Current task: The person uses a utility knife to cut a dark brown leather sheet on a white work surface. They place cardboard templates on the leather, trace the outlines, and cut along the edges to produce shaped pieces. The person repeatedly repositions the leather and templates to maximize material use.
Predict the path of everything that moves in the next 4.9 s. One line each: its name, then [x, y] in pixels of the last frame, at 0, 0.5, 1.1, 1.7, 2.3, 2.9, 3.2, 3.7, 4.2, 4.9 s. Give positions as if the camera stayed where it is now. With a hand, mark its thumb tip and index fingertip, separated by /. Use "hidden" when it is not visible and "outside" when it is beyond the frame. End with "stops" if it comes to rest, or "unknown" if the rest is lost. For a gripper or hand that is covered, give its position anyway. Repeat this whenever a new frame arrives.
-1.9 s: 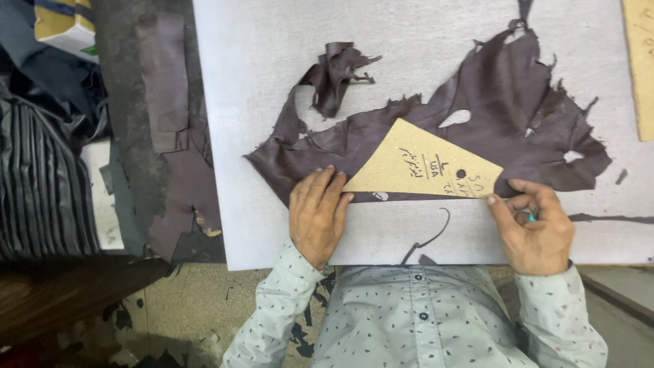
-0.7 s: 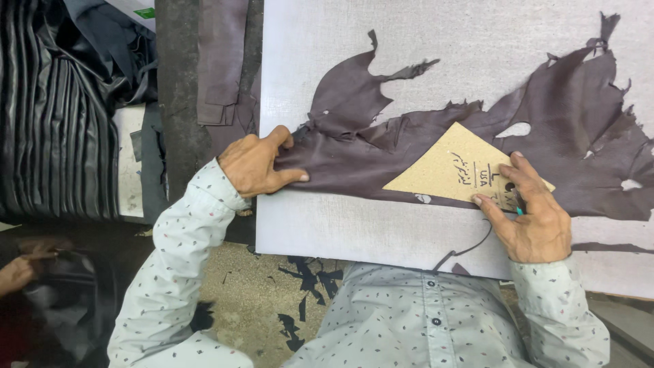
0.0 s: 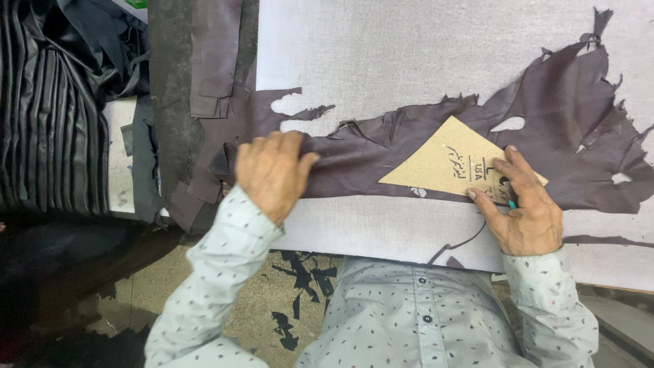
large ragged dark brown leather sheet: [419, 138] [532, 118] stops
kite-shaped cardboard template: [460, 164] [460, 165] [464, 164] [460, 165] [458, 166] [396, 202] [411, 200] [463, 154] [460, 150] [459, 155]
teal utility knife: [511, 202] [509, 206] [538, 238] [548, 248] [551, 244] [523, 276] [535, 279] [573, 241] [563, 239] [550, 236]
left hand: [308, 156]/[286, 147] [377, 172]/[383, 154] [393, 183]/[400, 171] [394, 183]/[401, 172] [395, 182]/[399, 173] [400, 196]/[398, 183] [394, 188]/[400, 173] [404, 171]/[410, 161] [389, 159]/[391, 154] [387, 170]/[390, 160]
right hand: [471, 195]/[498, 161] [483, 197]/[511, 168] [524, 220]/[533, 198] [528, 226]/[547, 207] [524, 220]/[537, 209] [436, 279]/[447, 272] [451, 276]/[470, 276] [550, 217]/[559, 204] [544, 220]/[576, 200] [540, 221]/[570, 204]

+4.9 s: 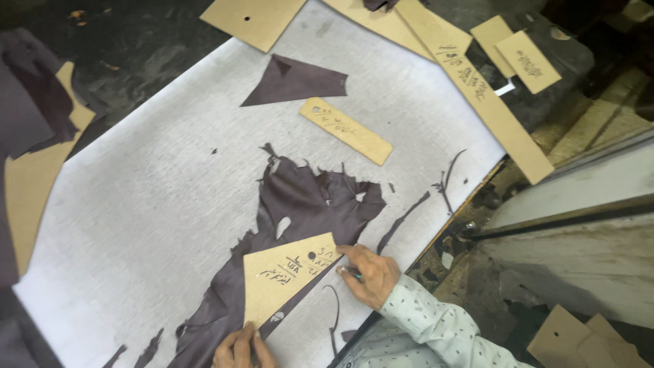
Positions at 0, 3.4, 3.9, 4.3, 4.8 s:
kite-shaped cardboard template: [284, 272] [112, 280] stops
rectangular cardboard template: [529, 61] hidden hidden hidden [269, 296]
teal utility knife: [355, 273] hidden hidden hidden [336, 222]
left hand: [253, 333]/[246, 326] [131, 345]/[94, 355] [379, 261]/[315, 222] [293, 311]/[227, 290] [281, 331]/[258, 317]

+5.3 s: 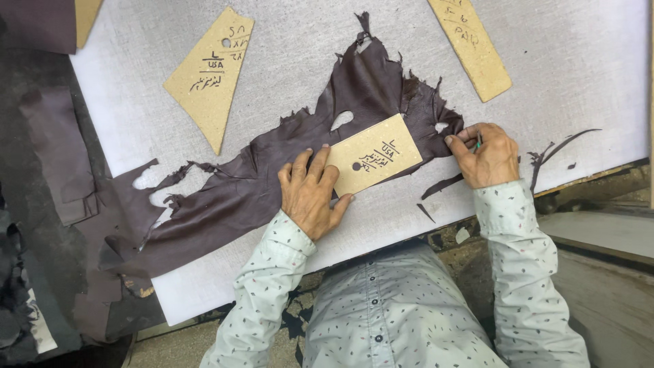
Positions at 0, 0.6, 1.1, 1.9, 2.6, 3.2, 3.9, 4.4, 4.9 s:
large ragged dark brown leather sheet: [319, 141] [326, 137] [324, 134] [328, 133] [310, 156] stops
rectangular cardboard template: [373, 155] [372, 159] [371, 158] [361, 164] [372, 160] [371, 165] [374, 165] [370, 161] [365, 161]
teal utility knife: hidden hidden [455, 157] [477, 136] [457, 173] [441, 201] [442, 185] [442, 174] [405, 130]
left hand: [347, 199]/[332, 175] [344, 200]/[331, 173] [343, 200]/[329, 172] [347, 201]/[331, 174] [346, 200]/[332, 173] [340, 208]/[335, 195] [339, 207]/[334, 196] [403, 219]/[381, 174] [418, 233]/[390, 159]
right hand: [454, 139]/[468, 138] [468, 136]/[479, 136] [433, 142]/[440, 145] [448, 134]/[448, 125] [470, 164]/[478, 157] [426, 190]/[423, 169] [428, 206]/[427, 173] [437, 179]/[444, 161] [410, 146]/[410, 126]

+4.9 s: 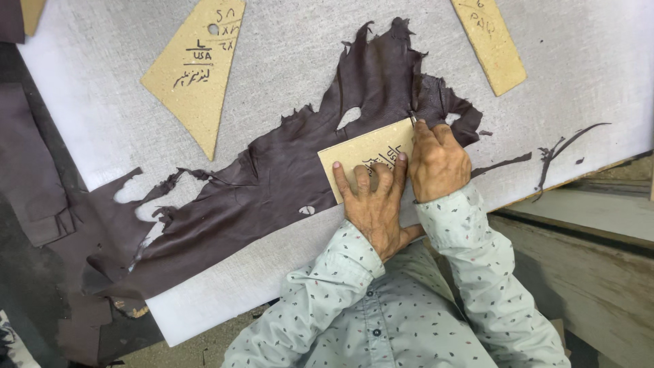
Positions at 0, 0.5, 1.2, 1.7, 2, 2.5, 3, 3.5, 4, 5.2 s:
rectangular cardboard template: [370, 156] [365, 161] [361, 148] [369, 146] [377, 148] [398, 150] [386, 157] [396, 200] [409, 220] [442, 86]
teal utility knife: [415, 123] [463, 198] [399, 123] [518, 88] [469, 159] [408, 188] [359, 212] [480, 220] [447, 218] [522, 98]
left hand: [427, 231]/[399, 155] [431, 229]/[398, 153] [431, 235]/[397, 172] [430, 237]/[398, 159] [378, 182]/[386, 142] [376, 147]/[418, 123] [367, 152]/[415, 121] [398, 228]/[407, 184] [356, 177]/[318, 169] [349, 173]/[338, 178]
right hand: [420, 141]/[421, 119] [450, 191]/[448, 177] [345, 147]/[321, 132] [456, 108]/[434, 96] [449, 156]/[446, 138] [345, 179]/[347, 167] [372, 228]/[364, 208] [441, 210]/[456, 185] [431, 229]/[429, 181] [481, 94]/[486, 81]

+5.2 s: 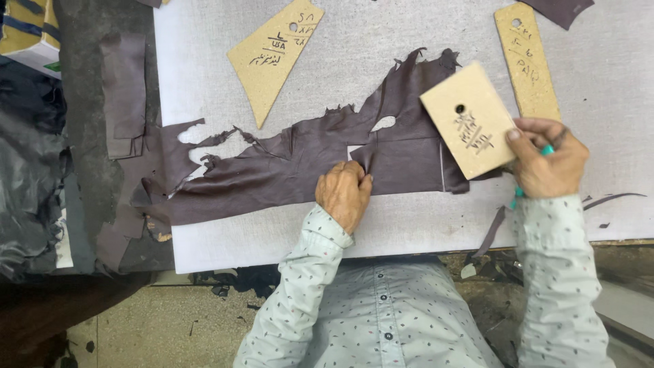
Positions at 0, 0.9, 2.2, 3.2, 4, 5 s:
large ragged dark brown leather sheet: [337, 143] [337, 143] [337, 143] [350, 150] [424, 154] [431, 154]
rectangular cardboard template: [471, 121] [432, 109] [216, 68] stops
teal utility knife: [547, 150] hidden [415, 213] hidden hidden [500, 106]
rectangular dark brown leather piece: [399, 167] [364, 268] [221, 27] stops
left hand: [369, 179]/[358, 180] [345, 251]/[345, 252] [177, 94]/[183, 56] [280, 209]/[249, 163] [486, 237]/[471, 157] [457, 249]/[443, 171]
right hand: [508, 138]/[515, 129] [445, 119]/[474, 109] [367, 206]/[371, 193] [506, 113]/[518, 115] [514, 150]/[526, 137] [474, 110]/[499, 90]

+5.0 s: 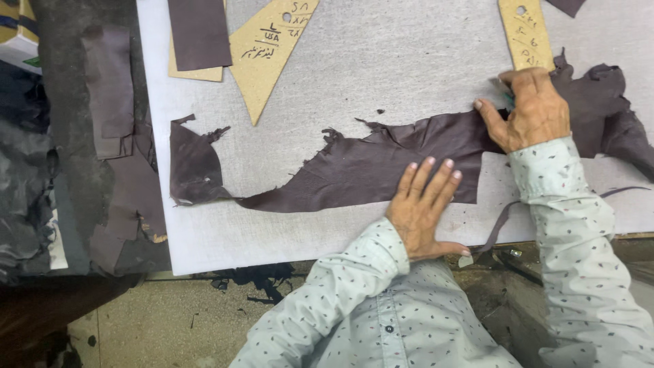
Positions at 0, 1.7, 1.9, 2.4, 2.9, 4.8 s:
teal utility knife: [508, 94] [557, 102] stops
left hand: [463, 250]/[448, 169] [298, 217]/[289, 179] [311, 216]/[296, 178] unknown
right hand: [481, 102]/[509, 81] [389, 199]/[430, 141] [434, 182]/[492, 132] [450, 186]/[509, 142] [473, 186]/[510, 155] unknown

